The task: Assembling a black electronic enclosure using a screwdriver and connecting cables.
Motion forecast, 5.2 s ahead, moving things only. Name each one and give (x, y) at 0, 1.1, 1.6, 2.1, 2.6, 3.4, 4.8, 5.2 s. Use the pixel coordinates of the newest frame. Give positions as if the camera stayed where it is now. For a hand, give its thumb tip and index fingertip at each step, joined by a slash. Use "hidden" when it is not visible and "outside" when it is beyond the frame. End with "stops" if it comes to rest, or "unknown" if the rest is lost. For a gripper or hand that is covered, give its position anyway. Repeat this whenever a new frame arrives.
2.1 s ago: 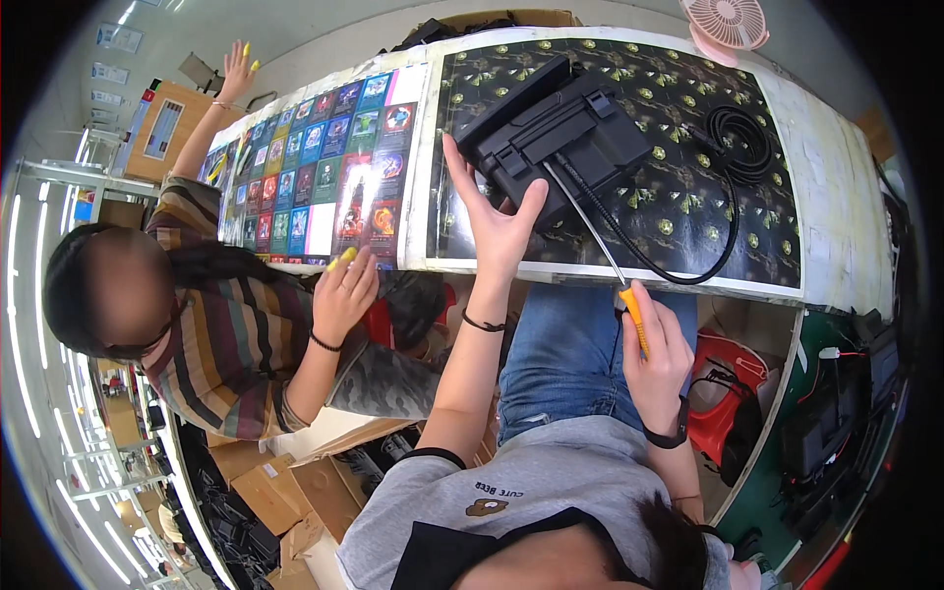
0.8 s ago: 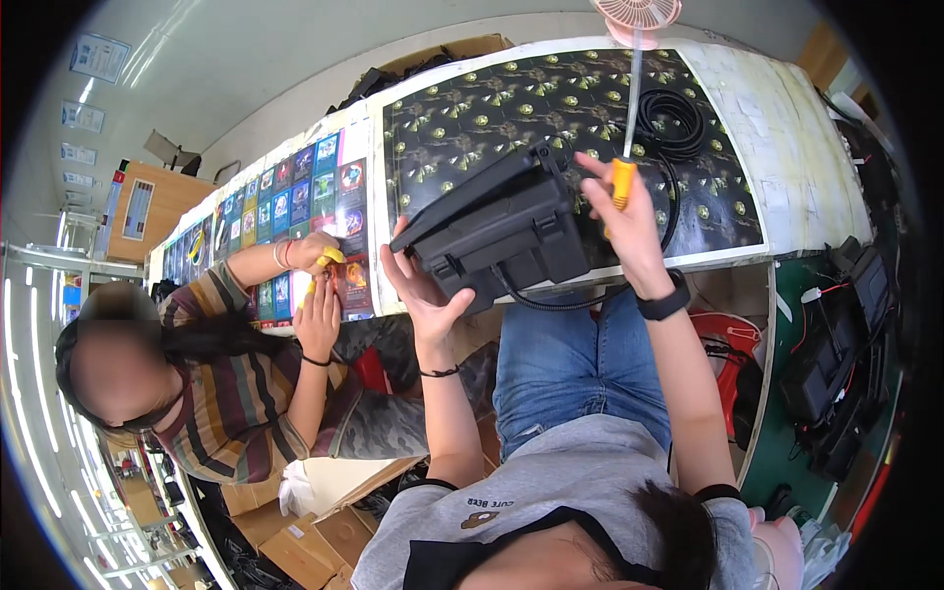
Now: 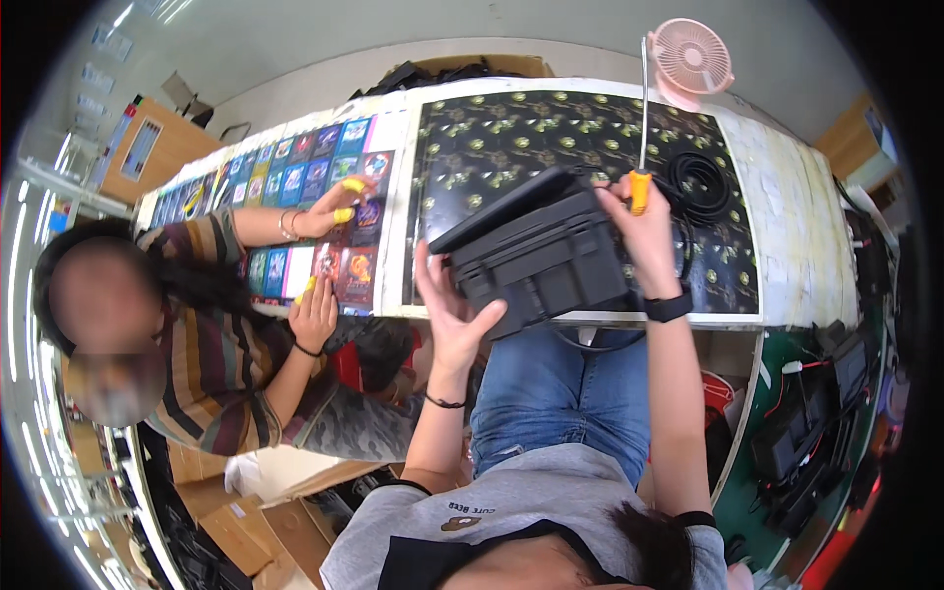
yellow-handled screwdriver: (642, 165) (692, 168) (857, 213) (853, 270) (878, 287) hidden (735, 324) (716, 314)
black hinged electronic enclosure: (531, 254) (275, 162) stops
black hinged electronic enclosure: hidden hidden hidden (865, 254) (868, 261) (896, 252) (612, 231) (564, 225)
coiled black cable: (695, 189) (597, 123) (515, 143) (469, 154) (469, 154) hidden hidden hidden
red wire with white connector: hidden hidden hidden hidden hidden hidden (490, 219) (503, 236)
left hand: (510, 303)/(422, 236) (598, 228)/(608, 188) (557, 188)/(555, 154) (637, 349)/(680, 314) (645, 340)/(691, 307) (659, 329)/(702, 291) (615, 262)/(594, 238) (572, 305)/(571, 275)
right hand: (601, 193)/(621, 194) (662, 170)/(663, 176) (849, 214)/(856, 225) (846, 272)/(854, 274) (869, 295)/(878, 292) unknown

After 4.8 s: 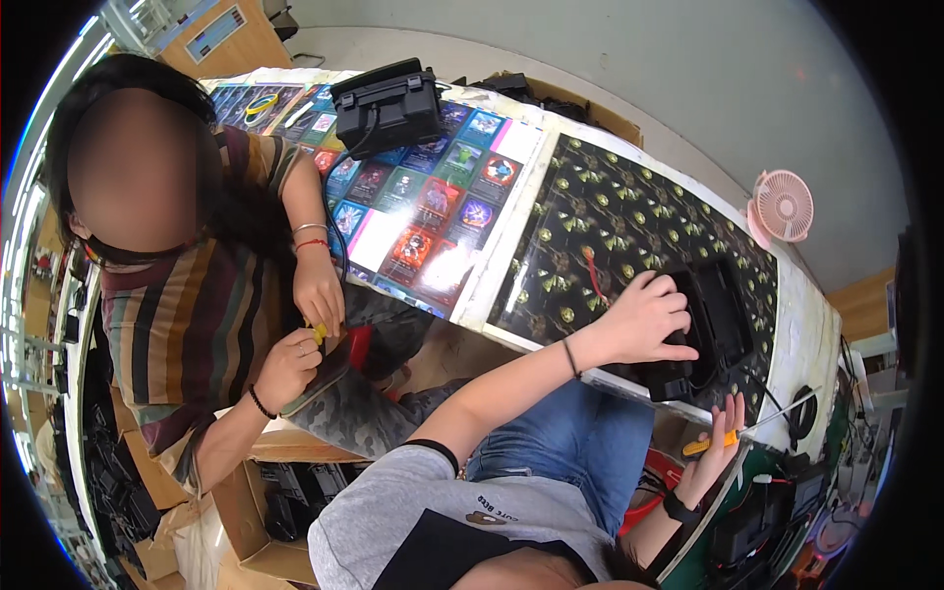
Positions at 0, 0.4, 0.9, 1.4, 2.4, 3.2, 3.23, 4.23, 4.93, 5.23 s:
yellow-handled screwdriver: (740, 432) (728, 420) (707, 358) (698, 380) (698, 391) (746, 317) (749, 318) (766, 360) (762, 369) (743, 372)
black hinged electronic enclosure: (693, 330) (660, 310) (647, 309) (650, 309) (646, 313) (663, 322) (666, 322) (678, 330) (684, 333) (674, 329)
red wire with white connector: (594, 274) (607, 297) (624, 329) (641, 366) (665, 364) (665, 364) (665, 364) (658, 365) (635, 346) hidden
left hand: (687, 357)/(676, 330) (635, 378)/(650, 355) (591, 361)/(613, 336) (643, 370)/(653, 329) (649, 406)/(683, 381) (646, 405)/(666, 396) (648, 405)/(667, 395) (633, 416)/(632, 368) (619, 363)/(593, 297) (622, 350)/(598, 308)
right hand: (725, 410)/(739, 392) (724, 399)/(725, 378) (689, 353)/(703, 321) (678, 374)/(694, 341) (679, 384)/(687, 353) (729, 313)/(729, 292) (731, 314)/(732, 291) (750, 354)/(751, 323) (743, 364)/(747, 336) (720, 373)/(729, 351)

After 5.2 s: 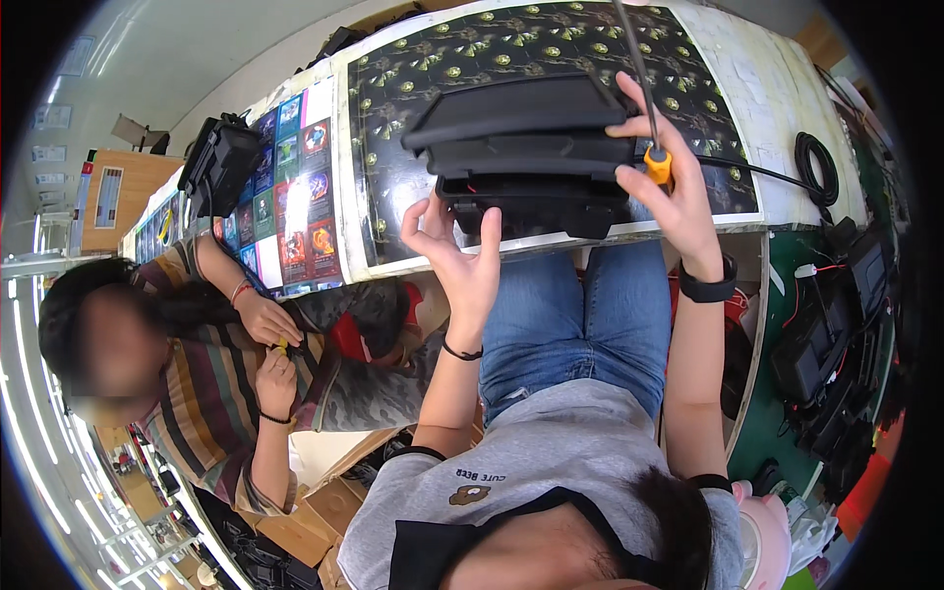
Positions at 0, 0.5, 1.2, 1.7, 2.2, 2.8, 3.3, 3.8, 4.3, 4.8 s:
yellow-handled screwdriver: (656, 149) (630, 157) (638, 182) (638, 166) (631, 148) (561, 44) (546, 39) (670, 164) (653, 235) (616, 241)
black hinged electronic enclosure: (524, 155) (518, 159) (523, 152) (519, 154) (515, 144) (518, 137) (524, 129) (528, 128) (528, 124) (508, 117)
left hand: (496, 211)/(431, 192) (492, 207)/(449, 178) (498, 195)/(468, 175) (499, 191)/(467, 171) (490, 175)/(456, 151) (482, 166)/(453, 141) (513, 80)/(491, 50) (526, 114)/(490, 49) (529, 127)/(500, 48) (461, 114)/(388, 83)
right hand: (623, 169)/(616, 134) (616, 172)/(609, 142) (600, 181)/(614, 149) (591, 161)/(608, 124) (592, 136)/(600, 109) (538, 41)/(552, 31) (529, 37)/(538, 30) (645, 155)/(667, 137) (651, 267)/(675, 240) (632, 278)/(641, 252)

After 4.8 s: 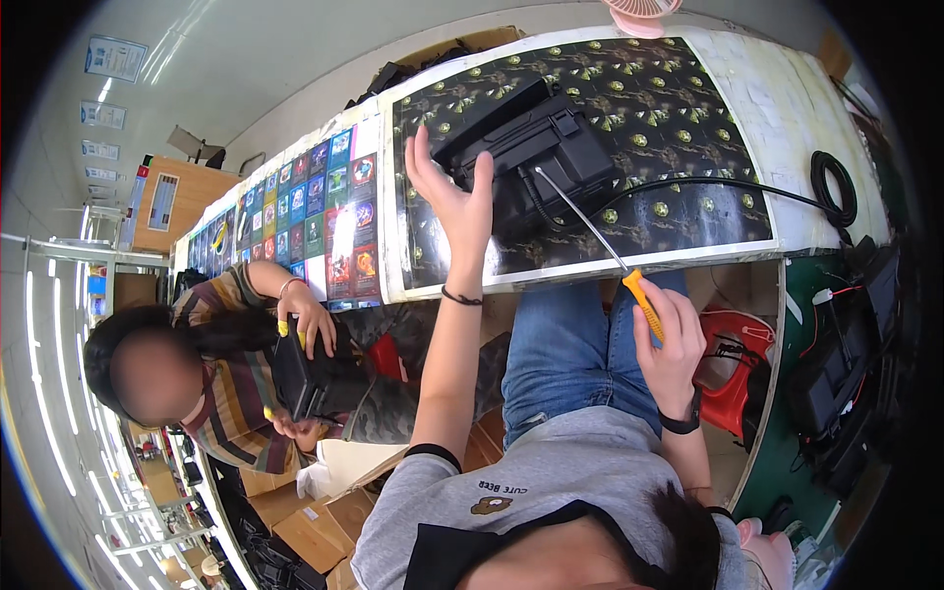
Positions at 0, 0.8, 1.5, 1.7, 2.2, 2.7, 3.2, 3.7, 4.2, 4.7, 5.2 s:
yellow-handled screwdriver: (625, 271) (607, 280) (610, 275) (618, 285) (597, 280) (580, 297) (710, 213) (673, 181) (726, 157) (805, 165) (721, 181)
black hinged electronic enclosure: (528, 158) (527, 164) (519, 163) (517, 165) (510, 165) (511, 165) (520, 216) (532, 235) (500, 219) (453, 221) (435, 212)
coiled black cable: (832, 189) (832, 189) (832, 189) (832, 189) (832, 189) (832, 189) (832, 189) (832, 189) (832, 189) (799, 170) (631, 166)
left hand: (487, 155)/(423, 127) (508, 185)/(431, 159) (507, 190)/(424, 166) (506, 191)/(422, 174) (499, 188)/(421, 170) (496, 201)/(418, 173) (498, 257)/(420, 200) (500, 264)/(430, 190) (471, 248)/(402, 205) (439, 254)/(366, 223) (420, 233)/(377, 208)
right hand: (642, 307)/(647, 282) (622, 314)/(619, 289) (629, 305)/(624, 272) (629, 315)/(630, 285) (612, 312)/(602, 291) (594, 329)/(579, 313) (665, 222)/(677, 228) (608, 185)/(641, 195) (691, 143)/(702, 145) (779, 166)/(792, 177) (677, 180)/(692, 200)

